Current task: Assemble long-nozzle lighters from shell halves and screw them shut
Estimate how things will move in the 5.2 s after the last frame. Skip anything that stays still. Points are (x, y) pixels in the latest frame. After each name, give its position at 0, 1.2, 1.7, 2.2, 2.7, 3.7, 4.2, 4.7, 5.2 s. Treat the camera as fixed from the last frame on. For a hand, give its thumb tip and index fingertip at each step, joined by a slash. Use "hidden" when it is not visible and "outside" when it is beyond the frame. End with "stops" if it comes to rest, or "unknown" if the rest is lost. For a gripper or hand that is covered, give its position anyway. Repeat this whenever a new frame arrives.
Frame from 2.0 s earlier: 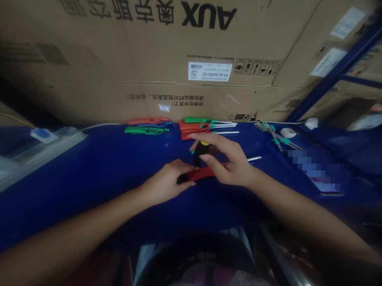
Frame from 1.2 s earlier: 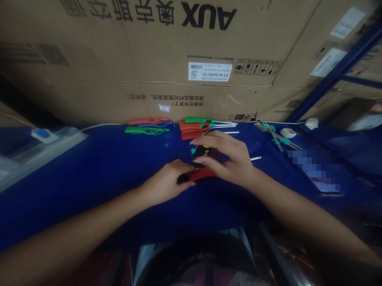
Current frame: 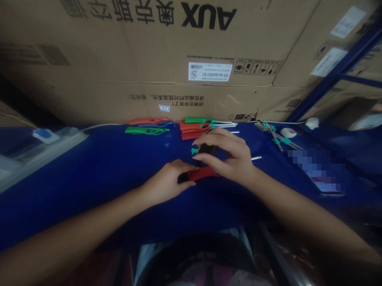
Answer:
red long-nozzle lighter: (204, 172) (205, 172) (205, 173) (206, 170) (203, 133) (202, 117) (205, 121) (209, 126) (209, 126)
black and yellow screwdriver: (204, 151) (250, 117) (261, 129) (257, 135) (259, 137) (264, 139) stops
green lighter shell half: (146, 130) (146, 130) (146, 130) (146, 130) (146, 130) (146, 130) (146, 130) (146, 130) (156, 128)
green lighter shell half: (146, 132) (146, 132) (146, 132) (146, 132) (146, 132) (146, 132) (146, 132) (146, 132) (156, 131)
left hand: (193, 183)/(200, 172) (185, 179)/(196, 169) (191, 180)/(189, 174) (193, 176)/(192, 172) (187, 138)/(186, 137) (191, 119)/(193, 115) unknown
right hand: (197, 159)/(193, 147) (237, 121)/(243, 110) (257, 132)/(256, 127) (255, 139)/(252, 134) (246, 125)/(241, 126) (231, 141)/(228, 143) (230, 141)/(227, 143) (230, 142)/(227, 143) (228, 143)/(223, 140)

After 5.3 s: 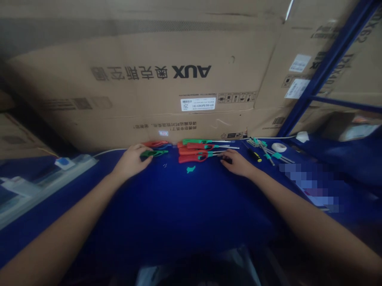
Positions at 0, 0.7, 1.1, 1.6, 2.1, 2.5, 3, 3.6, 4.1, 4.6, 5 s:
green lighter shell half: (152, 153) (154, 153) (151, 149) (194, 191) (189, 189) (190, 185) (192, 181) (203, 183) (201, 196) (197, 194) (195, 193)
green lighter shell half: (152, 155) (154, 156) (152, 151) (194, 194) (190, 192) (192, 189) (192, 178) (189, 180) (195, 179) stops
left hand: (153, 156)/(154, 153) (157, 158)/(155, 155) (154, 151)/(153, 153) (193, 196)/(190, 197) (193, 198)/(196, 184) (187, 196)/(192, 181) (187, 190)/(190, 176) (185, 186)/(189, 174) (184, 185)/(188, 174) (184, 195)/(191, 186) (183, 190)/(189, 188)
right hand: (222, 161)/(217, 158) (221, 162)/(216, 161) (220, 163)/(215, 162) (212, 179)/(204, 172) (208, 195)/(205, 194) (212, 190)/(210, 184) (210, 179)/(210, 179) (217, 174)/(217, 178) (214, 188)/(220, 187) (211, 189)/(207, 186) (211, 188)/(208, 187)

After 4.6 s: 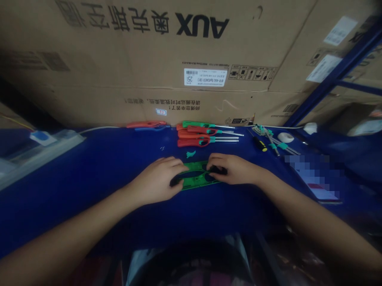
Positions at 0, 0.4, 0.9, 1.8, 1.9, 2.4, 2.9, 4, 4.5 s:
green lighter shell half: (198, 182) (195, 181) (193, 181) (197, 180) (197, 180) (196, 180) (183, 178) (178, 178) (178, 178)
metal nozzle tube with wires: hidden hidden hidden hidden hidden (271, 136) (272, 130) (211, 162) (208, 162)
left hand: (183, 181)/(190, 172) (181, 176)/(188, 174) (192, 185)/(195, 176) (191, 185)/(190, 178) (190, 185)/(188, 178) (187, 185)/(181, 179) (174, 184)/(166, 179) (181, 174)/(189, 166) (181, 172)/(187, 165)
right hand: (211, 176)/(207, 173) (211, 176)/(208, 174) (209, 175)/(206, 173) (266, 139)/(272, 134) (265, 141)/(272, 135) (264, 136)/(270, 133) (261, 127)/(266, 127) (212, 167)/(214, 166) (212, 167)/(206, 165)

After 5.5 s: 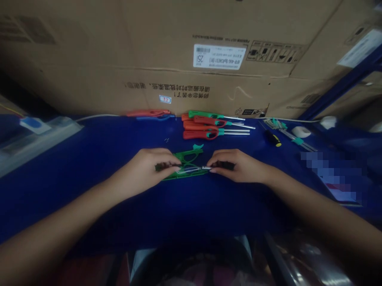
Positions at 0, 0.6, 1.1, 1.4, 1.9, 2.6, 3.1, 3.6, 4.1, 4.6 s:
metal nozzle tube with wires: (208, 168) (208, 171) (209, 172) (208, 173) (209, 174) (205, 178) stops
left hand: (180, 169)/(183, 166) (182, 169)/(184, 167) (182, 167)/(184, 166) (183, 168)/(184, 167) (185, 171)/(186, 170) (187, 175)/(190, 174) (190, 177)/(191, 176) (188, 178)/(192, 176) (188, 175)/(193, 174) (186, 174)/(191, 173)
right hand: (213, 172)/(207, 170) (215, 173)/(206, 173) (213, 174)/(209, 177) (212, 173)/(219, 180) (213, 178)/(216, 180) (209, 178)/(207, 179) (208, 180)/(210, 179) (208, 179)/(211, 178) (207, 182)/(202, 183) (207, 180)/(205, 182)

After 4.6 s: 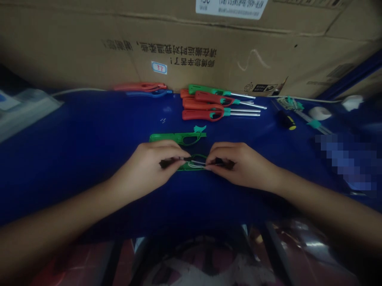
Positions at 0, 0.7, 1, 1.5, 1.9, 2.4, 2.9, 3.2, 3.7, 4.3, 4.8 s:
green lighter shell half: (187, 167) (187, 167) (187, 167) (188, 165) (188, 166) (193, 167) (193, 167) (195, 167) (193, 167) (194, 165) (196, 165)
metal nozzle tube with wires: (207, 165) (205, 164) (205, 164) (208, 164) (206, 165) (205, 166) (205, 166) (205, 165) (207, 166) (212, 162) (215, 158)
left hand: (185, 159)/(191, 159) (188, 157)/(192, 157) (191, 159)/(195, 160) (193, 169)/(199, 154) (193, 170)/(200, 159) (194, 172)/(199, 165) (190, 172)/(200, 159) (192, 172)/(201, 164) (191, 171)/(199, 163) (192, 171)/(203, 160) (190, 170)/(203, 159)
right hand: (209, 166)/(207, 169) (208, 165)/(207, 168) (205, 163)/(202, 161) (208, 161)/(206, 164) (208, 163)/(207, 164) (207, 164)/(207, 164) (207, 163)/(205, 164) (206, 162)/(206, 164) (209, 169)/(205, 167) (209, 164)/(206, 164) (211, 160)/(209, 158)

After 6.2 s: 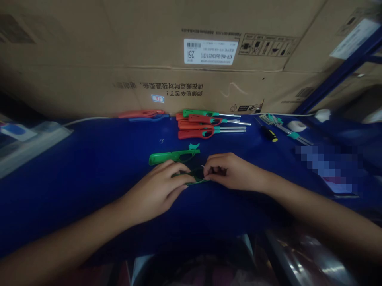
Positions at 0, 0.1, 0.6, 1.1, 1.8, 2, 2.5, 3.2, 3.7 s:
green lighter shell half: (192, 181) (192, 181) (190, 178) (190, 176) (189, 173) (189, 172) (191, 177) (193, 180) (192, 180)
left hand: (185, 185)/(198, 181) (185, 185)/(198, 182) (183, 185)/(195, 185) (178, 184)/(194, 181) (177, 182)/(195, 178) (184, 181)/(195, 178) (186, 181)/(196, 174) stops
right hand: (208, 177)/(205, 180) (208, 178)/(206, 180) (213, 176)/(207, 180) (215, 176)/(210, 179) (216, 175)/(213, 178) (215, 173)/(212, 176) (209, 173)/(206, 174) (208, 176)/(203, 177) (211, 179)/(207, 180)

